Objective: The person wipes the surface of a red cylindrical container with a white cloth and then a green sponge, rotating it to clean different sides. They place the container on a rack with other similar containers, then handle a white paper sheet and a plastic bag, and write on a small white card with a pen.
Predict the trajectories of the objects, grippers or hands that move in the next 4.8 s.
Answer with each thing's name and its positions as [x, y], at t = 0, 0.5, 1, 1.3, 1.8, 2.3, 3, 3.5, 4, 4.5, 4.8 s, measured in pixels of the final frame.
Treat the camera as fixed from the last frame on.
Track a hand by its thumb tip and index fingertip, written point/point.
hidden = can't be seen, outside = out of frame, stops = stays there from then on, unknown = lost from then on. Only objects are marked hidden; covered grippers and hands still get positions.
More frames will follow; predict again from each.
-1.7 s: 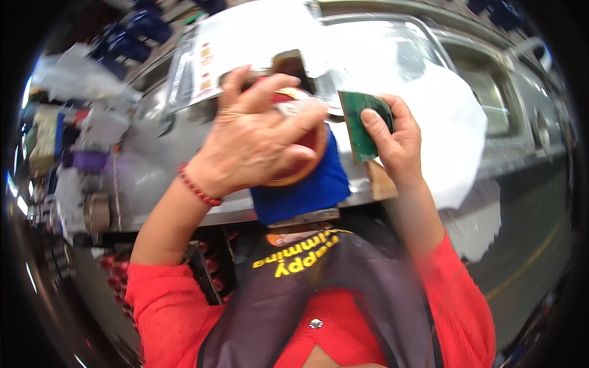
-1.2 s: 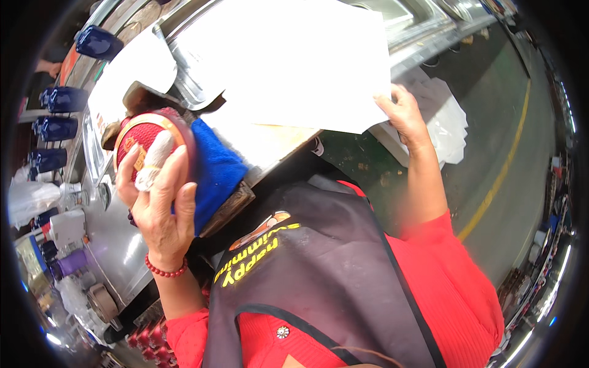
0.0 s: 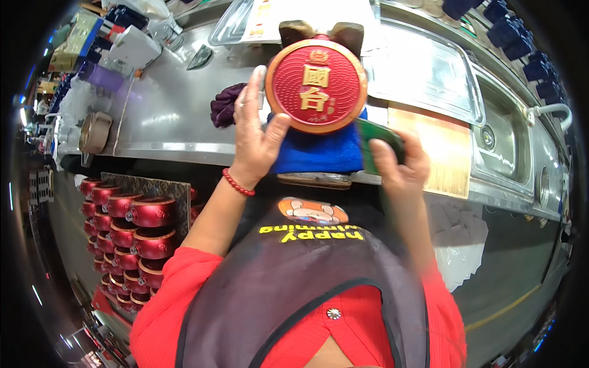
round red bottle with gold rim: [316, 86] [313, 85] [310, 76] [319, 79] [303, 72] [297, 74] [311, 83] [309, 80] [317, 86] stops
green scraper card: [379, 147] [367, 131] [362, 137] [376, 140] [396, 88] [344, 22] [405, 128] [406, 124] hidden hidden hidden
purple cloth: [226, 105] [226, 105] [226, 105] [226, 105] [226, 105] [226, 105] [226, 105] [226, 105] [253, 71] [277, 106] [321, 131]
left hand: [292, 117]/[259, 70] [320, 139]/[261, 91] [306, 126]/[273, 66] [336, 81]/[336, 41] [328, 145]/[327, 94] [285, 117]/[259, 65] [316, 176]/[313, 129] [320, 147]/[332, 117] [249, 79]/[245, 59] [263, 117]/[256, 88] [308, 147]/[325, 126]
right hand: [395, 156]/[402, 146] [360, 125]/[374, 115] [360, 131]/[374, 119] [380, 133]/[387, 124] [392, 76]/[393, 68] [331, 4]/outside [411, 115]/[409, 102] [414, 115]/[413, 98] [344, 143]/[372, 89] [341, 133]/[368, 84] [350, 132]/[368, 86]

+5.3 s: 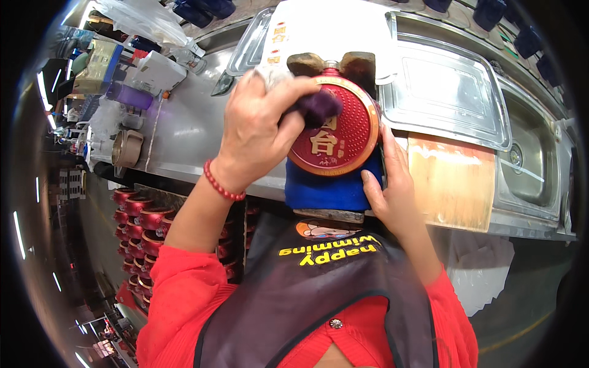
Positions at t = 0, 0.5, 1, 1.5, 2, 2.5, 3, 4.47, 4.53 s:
round red bottle with gold rim: [329, 124] [332, 123] [330, 124] [327, 125] [327, 124] [332, 136] [327, 125] stops
green scraper card: hidden hidden hidden hidden hidden hidden hidden [400, 145] [397, 157]
purple cloth: [318, 107] [344, 117] [340, 136] [331, 162] [293, 150] [384, 123] [324, 173] [259, 126] [259, 126]
left hand: [297, 107]/[321, 87] [322, 122]/[340, 110] [314, 143]/[333, 131] [316, 171]/[340, 163] [289, 162]/[285, 140] [364, 113]/[380, 109] [313, 185]/[320, 173] [301, 186]/[286, 137] [308, 196]/[288, 144]
right hand: [367, 175]/[385, 127] [365, 173]/[384, 125] [374, 172]/[383, 127] [375, 170]/[383, 123] [374, 173]/[382, 127] [360, 180]/[401, 127] [380, 184]/[397, 139] [394, 137]/[406, 123] [392, 142]/[404, 129]

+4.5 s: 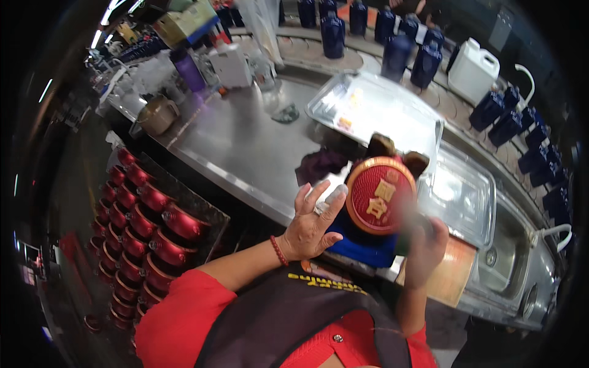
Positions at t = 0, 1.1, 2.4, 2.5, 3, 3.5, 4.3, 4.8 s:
round red bottle with gold rim: [381, 195] [379, 196] [364, 204] [369, 204] [394, 190] [91, 276] [113, 287] [99, 226]
green scraper card: [414, 234] [403, 239] hidden hidden hidden [331, 213] [326, 179] [314, 169]
left hand: [344, 242]/[344, 196] [362, 214]/[361, 166] [393, 160]/[387, 160] [400, 170]/[393, 159] [401, 194]/[395, 178] [45, 274]/[52, 270] [101, 279]/[100, 286] [40, 193]/[38, 190]
right hand: [415, 222]/[426, 215] [409, 231]/[418, 224] [404, 246]/[409, 215] [405, 247]/[409, 218] [419, 235]/[424, 206] [342, 207]/[326, 173] [329, 168]/[318, 145] [311, 162]/[310, 142]

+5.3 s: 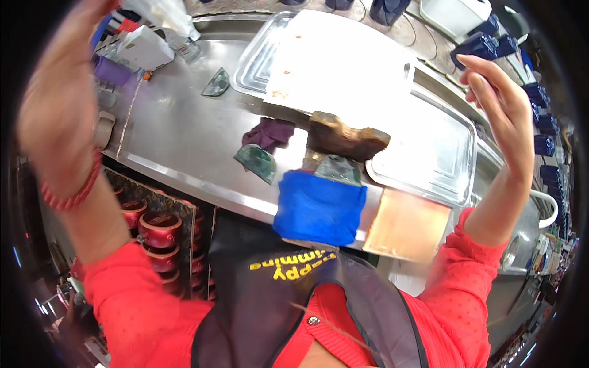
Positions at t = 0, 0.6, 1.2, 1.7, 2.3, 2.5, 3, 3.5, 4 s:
white sheet with gold decals: [336, 66] [339, 76] [328, 80] [330, 90] [329, 110] [338, 101] [395, 20] [425, 41] [363, 85]
left hand: outside [282, 104]/[279, 98] [260, 96]/[261, 99] [247, 73]/[250, 82] [259, 104]/[258, 104] [257, 94]/[257, 90] outside [352, 1]/[361, 9] [313, 35]/[322, 39]
right hand: [469, 80]/[455, 63] [384, 128]/[390, 129] [382, 111]/[374, 117] [380, 118]/[371, 114] [387, 125]/[377, 113] [401, 120]/[385, 107] [453, 54]/[449, 39] [487, 61]/[487, 56] [424, 90]/[415, 78]

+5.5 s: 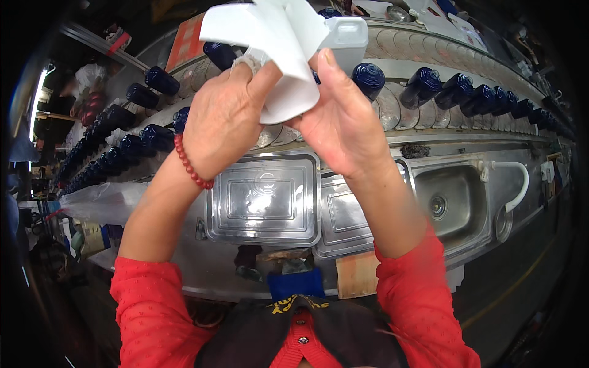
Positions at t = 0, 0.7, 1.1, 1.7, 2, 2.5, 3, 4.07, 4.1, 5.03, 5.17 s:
white sheet with gold decals: [281, 55] [278, 12] [326, 19] [300, 50] [288, 66] [253, 95] [253, 95] hidden hidden hidden hidden
rectangular metal tray: [354, 212] [354, 212] [354, 212] [354, 212] [354, 212] [354, 212] [354, 212] [354, 212] [354, 212] [337, 172] [338, 174]
left hand: [256, 100]/[283, 69] outside [297, 1]/outside [284, 23]/[280, 19] [256, 64]/[259, 47] [217, 74]/[219, 63] [205, 73]/[203, 74] [156, 245]/[155, 235] [163, 256]/[161, 247] [267, 304]/[262, 296] [277, 326]/[271, 319]
right hand: [325, 55]/[286, 44] [462, 42]/[426, 26] [481, 195]/[471, 179] [466, 219]/[461, 208] [463, 219]/[457, 208] [462, 238]/[456, 225] [455, 241]/[450, 230] [403, 218]/[403, 204] [394, 206]/[396, 192] [398, 162]/[394, 157] [394, 170]/[394, 162]

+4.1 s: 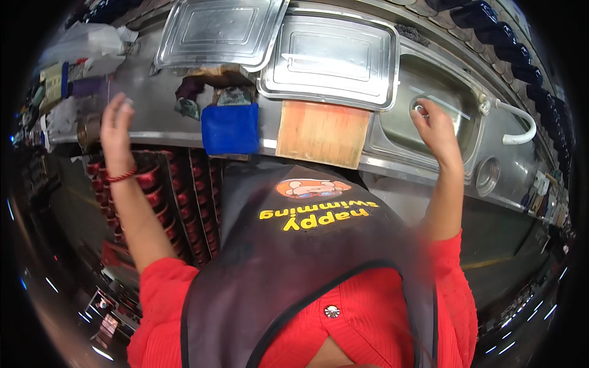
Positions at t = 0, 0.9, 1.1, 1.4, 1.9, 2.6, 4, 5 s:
rectangular metal tray: [329, 60] [362, 36] [360, 37] [319, 76] [319, 76] hidden hidden hidden
round red bottle with gold rim: hidden [140, 288] [140, 288] [140, 288] [140, 288] [140, 288] [170, 256] [134, 209]
left hand: [125, 103]/[124, 91] [238, 155]/[235, 144] [243, 180]/[238, 171] [205, 305]/[200, 294] outside outside [168, 269]/[167, 271] [127, 239]/[128, 241]
right hand: [415, 109]/[423, 97] [438, 70]/[436, 62] [427, 71]/[430, 65] outside outside outside [186, 248]/[179, 245] [168, 248]/[161, 246]

